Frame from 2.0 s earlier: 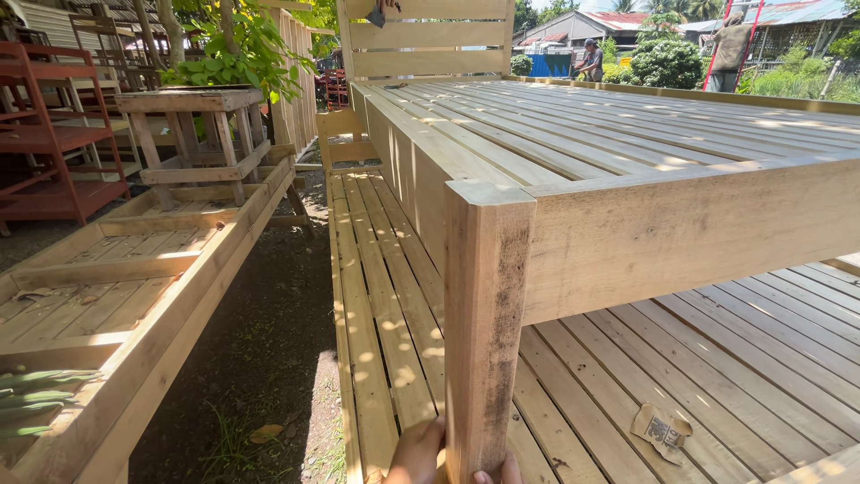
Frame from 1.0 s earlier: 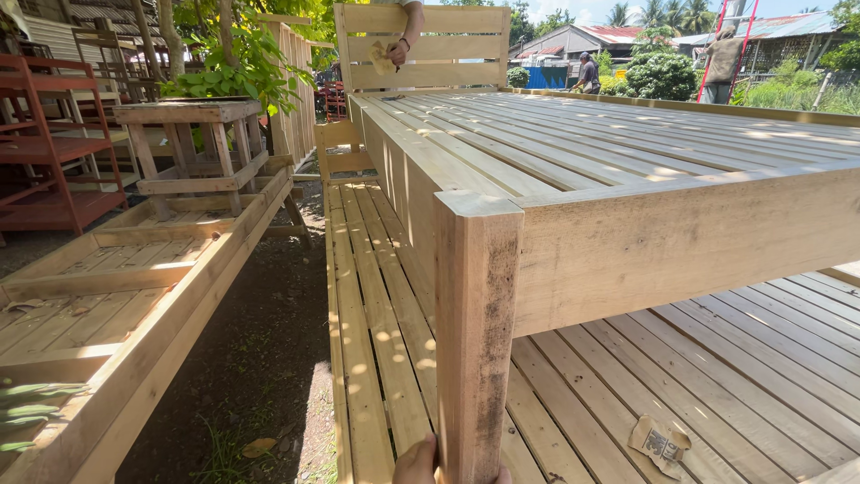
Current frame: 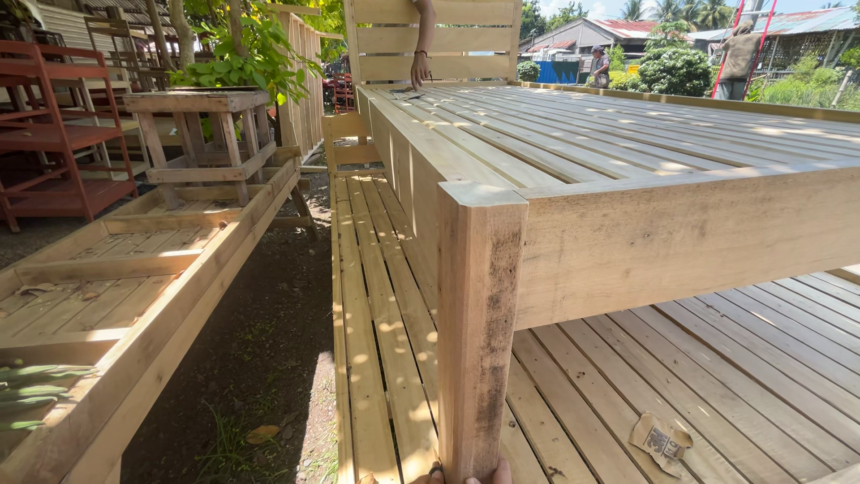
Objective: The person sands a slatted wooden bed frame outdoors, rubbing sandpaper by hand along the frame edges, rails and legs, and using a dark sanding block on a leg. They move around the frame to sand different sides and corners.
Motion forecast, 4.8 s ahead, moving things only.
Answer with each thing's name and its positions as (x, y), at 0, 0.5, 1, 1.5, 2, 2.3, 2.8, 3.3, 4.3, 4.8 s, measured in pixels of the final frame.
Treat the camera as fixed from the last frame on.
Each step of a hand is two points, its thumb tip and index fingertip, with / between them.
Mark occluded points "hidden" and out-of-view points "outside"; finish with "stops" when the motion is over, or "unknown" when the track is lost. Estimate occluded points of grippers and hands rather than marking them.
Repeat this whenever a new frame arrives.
small worn sandpaper piece: hidden hidden hidden (436, 424) (436, 457) (439, 408) (438, 457) (438, 463) (439, 475) outside
left hand: (436, 410)/(455, 413) (435, 429)/(454, 420) (429, 381)/(454, 389) (439, 399)/(461, 403) (436, 411)/(460, 421) (434, 391)/(461, 393) (435, 415)/(454, 430) (442, 444)/(446, 463) (443, 467)/(443, 478) (450, 469)/outside
right hand: (455, 426)/(474, 390) (464, 452)/(490, 417) (465, 456)/(485, 425) (453, 441)/(526, 392) (457, 442)/(531, 395) (463, 451)/(513, 402) (467, 457)/(505, 422) (469, 462)/(492, 442) (469, 457)/(501, 437) (471, 463)/(496, 443)

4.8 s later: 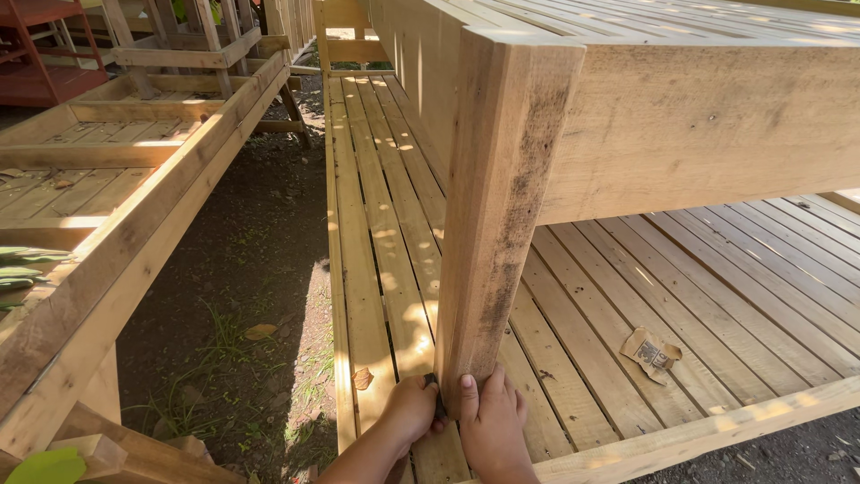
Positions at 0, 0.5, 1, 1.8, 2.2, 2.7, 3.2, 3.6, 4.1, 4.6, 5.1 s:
small worn sandpaper piece: (434, 394) (427, 364) (438, 330) (440, 334) (437, 354) (433, 372) (436, 396) (437, 398) (440, 374) (441, 362) (441, 363)
left hand: (441, 368)/(453, 389) (429, 356)/(439, 369) (438, 323)/(449, 346) (438, 326)/(454, 348) (437, 344)/(454, 362) (429, 354)/(441, 355) (433, 373)/(453, 385) (432, 383)/(454, 388) (439, 357)/(453, 369) (442, 347)/(458, 358) (432, 345)/(448, 356)
right hand: (464, 363)/(489, 346) (462, 367)/(488, 353) (462, 362)/(488, 349) (459, 358)/(471, 362) (469, 357)/(469, 357) (471, 357)/(469, 349) (472, 356)/(472, 344) (480, 350)/(476, 336) (489, 350)/(480, 347) (496, 344)/(469, 373) (493, 343)/(469, 367)

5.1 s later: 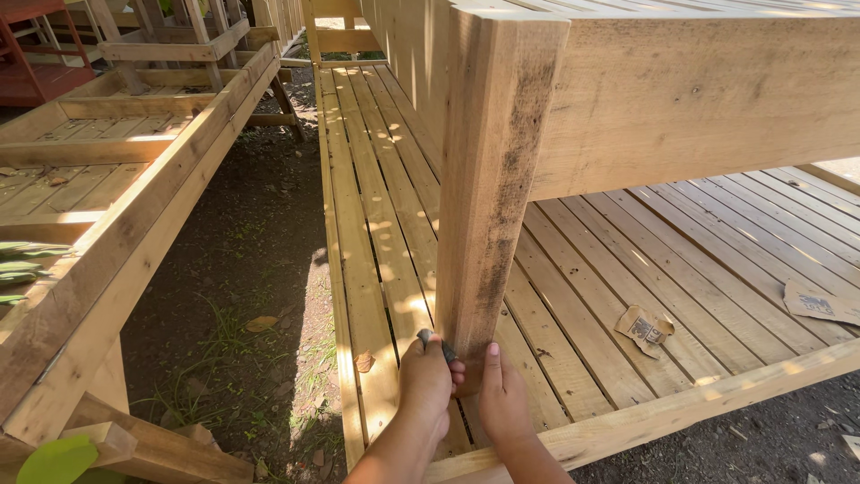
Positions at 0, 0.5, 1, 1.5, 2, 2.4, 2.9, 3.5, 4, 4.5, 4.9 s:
small worn sandpaper piece: (439, 347) (519, 352) (601, 318) stops
larger black and tan sandpaper sheet: (820, 304) (820, 304) (820, 304) (820, 304) (821, 301) (759, 310) (598, 368) (414, 296) (417, 323) (416, 322) (413, 270)
left hand: (430, 329)/(446, 339) (539, 354)/(534, 352) (710, 372)/(686, 333) (707, 388)/(679, 355) (711, 387)/(673, 363) (716, 382)/(669, 336) (584, 404)/(575, 389) (421, 301)/(456, 302) (419, 320)/(440, 313) (424, 326)/(448, 320) (419, 293)/(448, 288)
right hand: (489, 324)/(467, 349) (565, 326)/(524, 324) (704, 365)/(741, 331) (792, 339)/(810, 333) (811, 337)/(803, 315) (769, 311)/(779, 304) (607, 377)/(610, 366) (492, 361)/(499, 351) (497, 363)/(498, 356) (498, 366)/(497, 360) (501, 372)/(499, 364)

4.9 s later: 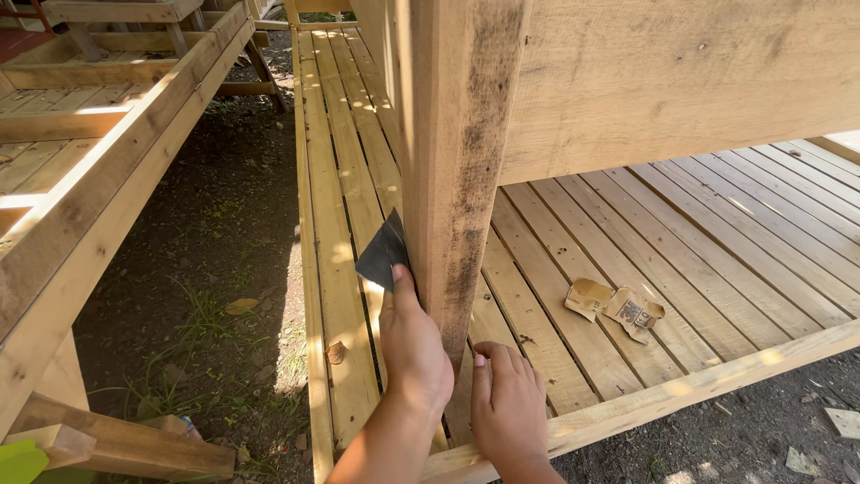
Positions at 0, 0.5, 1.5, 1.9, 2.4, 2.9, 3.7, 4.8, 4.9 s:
larger black and tan sandpaper sheet: (384, 255) (377, 279) (413, 349) (410, 363) (424, 349) (403, 354) (402, 353) (433, 341) (405, 347)
left hand: (394, 278)/(427, 271) (396, 298)/(394, 251) (393, 351)/(448, 348) (385, 354)/(439, 355) (406, 352)/(456, 345) (407, 358)/(452, 353) (396, 352)/(438, 347) (414, 361)/(451, 344) (411, 360)/(452, 347)

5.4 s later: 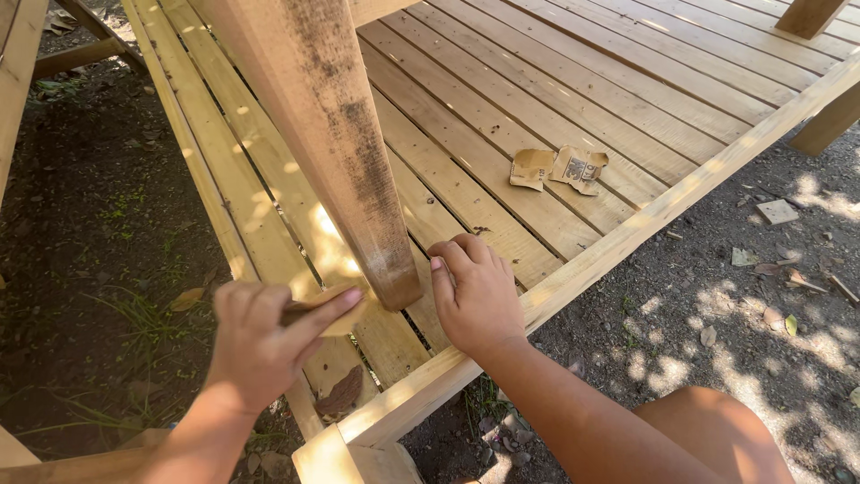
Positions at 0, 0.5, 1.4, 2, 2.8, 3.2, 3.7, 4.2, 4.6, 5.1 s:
larger black and tan sandpaper sheet: (327, 309) (371, 258) (392, 300) (350, 222) (324, 145) (373, 283) (383, 280) (365, 261) (359, 275) (361, 278)
left hand: (324, 304)/(352, 273) (368, 285)/(397, 253) (377, 308)/(418, 281) (363, 280)/(379, 222) (402, 188)/(417, 117) (394, 313)/(434, 280) (393, 309)/(430, 277) (405, 297)/(437, 264) (393, 320)/(422, 292) (381, 330)/(412, 295)
right hand: (437, 263)/(431, 255) (437, 262)/(433, 253) (439, 263)/(436, 250) (439, 268)/(436, 250) (438, 270)/(440, 247) (455, 272)/(449, 242) (461, 275)/(459, 235) (461, 277)/(458, 234) stops

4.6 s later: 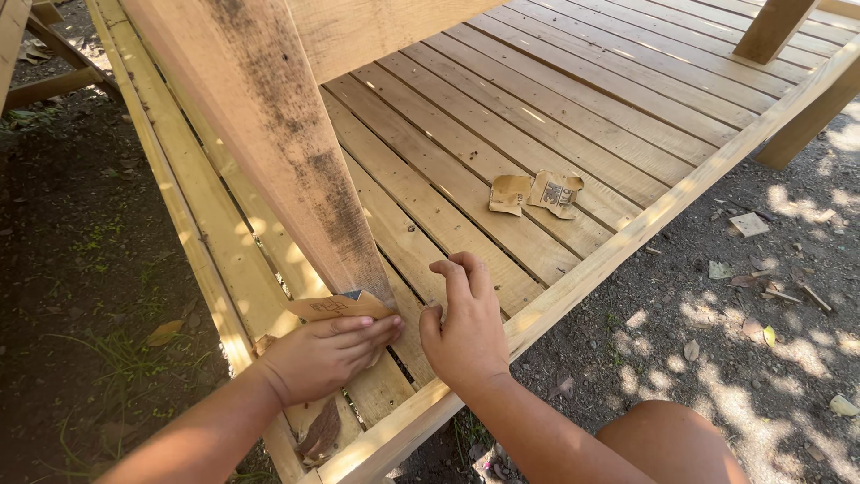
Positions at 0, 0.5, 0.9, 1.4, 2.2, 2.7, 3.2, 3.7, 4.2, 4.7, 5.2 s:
larger black and tan sandpaper sheet: (341, 308) (344, 311) (373, 300) (351, 311) (196, 325) (318, 264) (249, 127) (285, 161) (327, 242) (314, 219) (301, 196)
left hand: (377, 353)/(406, 323) (365, 363)/(396, 326) (396, 346)/(411, 305) (377, 366)/(403, 323) (268, 298)/(287, 264) (318, 272)/(350, 255) (280, 179)/(328, 161) (277, 166)/(328, 158) (317, 216)/(357, 206) (332, 231)/(370, 227) (306, 226)/(347, 211)
right hand: (437, 308)/(438, 265) (438, 307)/(438, 267) (439, 304)/(439, 264) (437, 303)/(437, 266) (436, 300)/(435, 263) (433, 299)/(434, 262) (423, 283)/(427, 257) (305, 206)/(352, 126) (313, 221)/(390, 117) (312, 221)/(382, 122) (318, 211)/(371, 114)

